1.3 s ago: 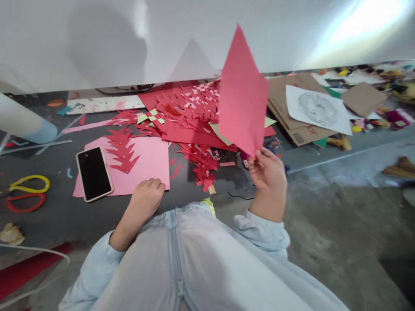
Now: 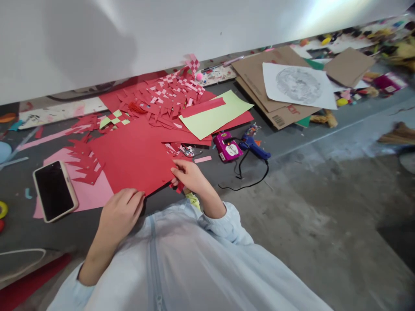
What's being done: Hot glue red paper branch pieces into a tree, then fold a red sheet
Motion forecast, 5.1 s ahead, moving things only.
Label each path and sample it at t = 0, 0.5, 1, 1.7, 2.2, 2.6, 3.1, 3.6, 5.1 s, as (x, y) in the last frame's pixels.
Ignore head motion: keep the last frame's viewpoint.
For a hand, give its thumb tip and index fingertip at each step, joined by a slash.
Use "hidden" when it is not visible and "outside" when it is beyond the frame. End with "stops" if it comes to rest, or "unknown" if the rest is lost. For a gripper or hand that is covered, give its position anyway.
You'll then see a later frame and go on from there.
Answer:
square red paper sheet: (135, 157) (136, 166) (134, 167) (135, 166) (136, 165) (139, 169) (156, 181) (159, 184) (146, 179)
left hand: (141, 198)/(141, 195) (140, 215)/(139, 211) (136, 221)/(137, 216) (138, 221)/(139, 213) (146, 216)/(148, 204) (142, 216)/(143, 203) (127, 210)/(130, 197) (120, 180)/(125, 167) (110, 168)/(106, 163)
right hand: (171, 170)/(167, 164) (171, 177)/(167, 167) (174, 179)/(169, 168) (178, 181)/(173, 171) (178, 182)/(175, 173) (179, 182)/(178, 172) (202, 180)/(197, 172) (203, 182)/(198, 175) (192, 184)/(187, 180)

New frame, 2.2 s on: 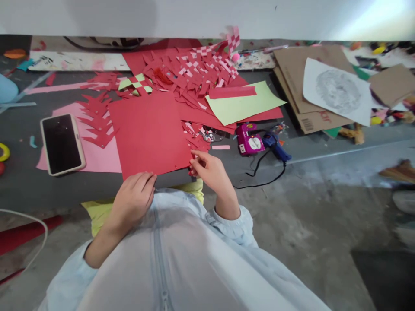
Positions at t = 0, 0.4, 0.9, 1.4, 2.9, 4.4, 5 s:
square red paper sheet: (150, 135) (153, 139) (169, 155) (171, 160) (158, 151) (133, 135) (98, 139)
left hand: (153, 188)/(156, 177) (148, 187)/(151, 174) (135, 178)/(139, 166) (131, 146)/(137, 134) (122, 131)/(118, 126) (96, 131)/(86, 130) (55, 151)/(45, 156)
right hand: (191, 161)/(188, 153) (195, 160)/(192, 152) (218, 164)/(212, 156) (217, 166)/(212, 159) (207, 165)/(200, 162) (189, 153)/(194, 150) (166, 135)/(177, 145)

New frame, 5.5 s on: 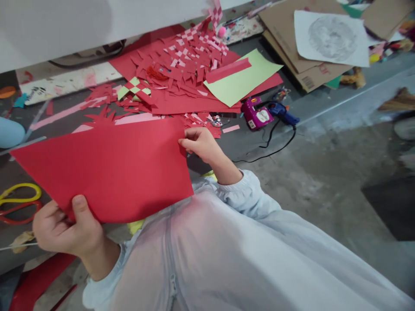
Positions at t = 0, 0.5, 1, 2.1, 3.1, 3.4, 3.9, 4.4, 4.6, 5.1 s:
square red paper sheet: (117, 168) (117, 172) (118, 172) (116, 171) (118, 172) (119, 172) (120, 171) (123, 173) stops
right hand: (179, 142)/(181, 145) (182, 148)/(183, 149) (183, 150)/(184, 151) (180, 147)/(186, 152) (182, 149)/(186, 154) (185, 151)/(186, 154) (185, 150)/(183, 151) (186, 151)/(184, 153) (186, 152)/(185, 153) (188, 153)/(186, 155)

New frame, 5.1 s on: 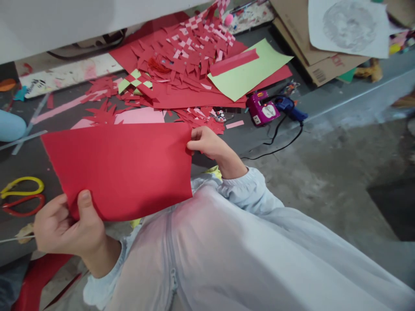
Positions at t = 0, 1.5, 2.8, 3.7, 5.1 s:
square red paper sheet: (123, 169) (121, 171) (123, 170) (121, 171) (142, 160)
right hand: (190, 149)/(187, 150) (187, 148)/(187, 150) (188, 147)/(193, 150) (185, 148)/(184, 150) (182, 128)/(192, 133)

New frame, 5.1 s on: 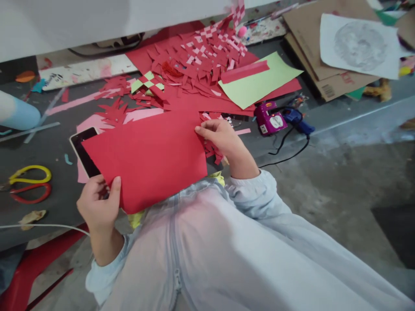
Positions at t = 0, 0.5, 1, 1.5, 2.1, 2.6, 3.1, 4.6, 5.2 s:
square red paper sheet: (149, 157) (124, 141) (147, 150) (147, 175) (172, 153) (167, 159) (171, 159) (171, 166) (171, 165)
long red paper piece: (206, 104) (206, 104) (206, 104) (206, 104) (206, 104) (206, 104) (206, 104) (181, 103) (193, 87)
left hand: (119, 180)/(108, 177) (116, 171)/(105, 164) (160, 175)/(148, 170) (169, 201)/(155, 191) (188, 179)/(169, 168) (195, 199)/(181, 194) (187, 198)/(184, 191) (173, 202)/(175, 203) (174, 202)/(175, 203)
right hand: (191, 129)/(200, 136) (208, 124)/(211, 136) (181, 192)/(182, 178) (193, 208)/(190, 209) (208, 185)/(202, 183) (203, 174)/(198, 174) (207, 180)/(204, 181) (182, 113)/(188, 103) (196, 83)/(199, 83)

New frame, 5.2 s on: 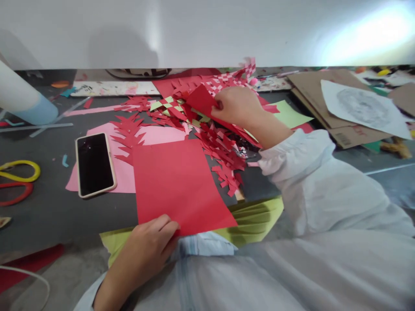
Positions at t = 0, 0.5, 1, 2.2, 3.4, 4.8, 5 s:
square red paper sheet: (177, 186) (177, 185) (177, 182) (184, 191) (194, 159) (189, 154) (189, 154)
long red paper piece: (213, 111) (216, 112) (238, 137) stops
left hand: (174, 235)/(175, 237) (174, 234)/(175, 238) (173, 232)/(175, 232) (178, 237)/(178, 240) (189, 208)/(187, 207) (182, 224)/(183, 205) (181, 223)/(179, 205)
right hand: (217, 108)/(218, 109) (217, 110)/(215, 111) (226, 157)/(213, 150) (215, 226)/(214, 228) (204, 201)/(201, 201) (186, 193)/(193, 199) (187, 193)/(193, 199)

